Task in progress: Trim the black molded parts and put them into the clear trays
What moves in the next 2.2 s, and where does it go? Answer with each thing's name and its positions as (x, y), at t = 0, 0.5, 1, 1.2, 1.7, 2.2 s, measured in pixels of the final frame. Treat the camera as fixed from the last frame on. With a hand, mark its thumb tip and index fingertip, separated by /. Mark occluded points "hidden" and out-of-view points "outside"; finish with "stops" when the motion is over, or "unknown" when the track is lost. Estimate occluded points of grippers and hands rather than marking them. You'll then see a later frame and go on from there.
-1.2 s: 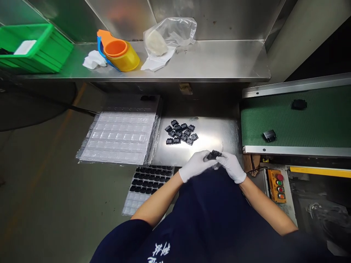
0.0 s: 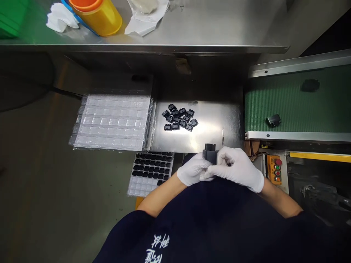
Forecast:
black molded connector housing: (210, 154) (222, 163) (216, 161) (214, 163) (225, 162) (231, 166)
left hand: (218, 170)/(211, 171) (212, 157)/(211, 163) (215, 153)/(207, 164) (208, 150)/(203, 167) (212, 150)/(208, 168) (245, 187)/(240, 158)
right hand: (204, 171)/(222, 170) (214, 170)/(216, 156) (223, 159)/(218, 151) (220, 159)/(215, 153) (219, 165)/(220, 155) (238, 167)/(222, 163)

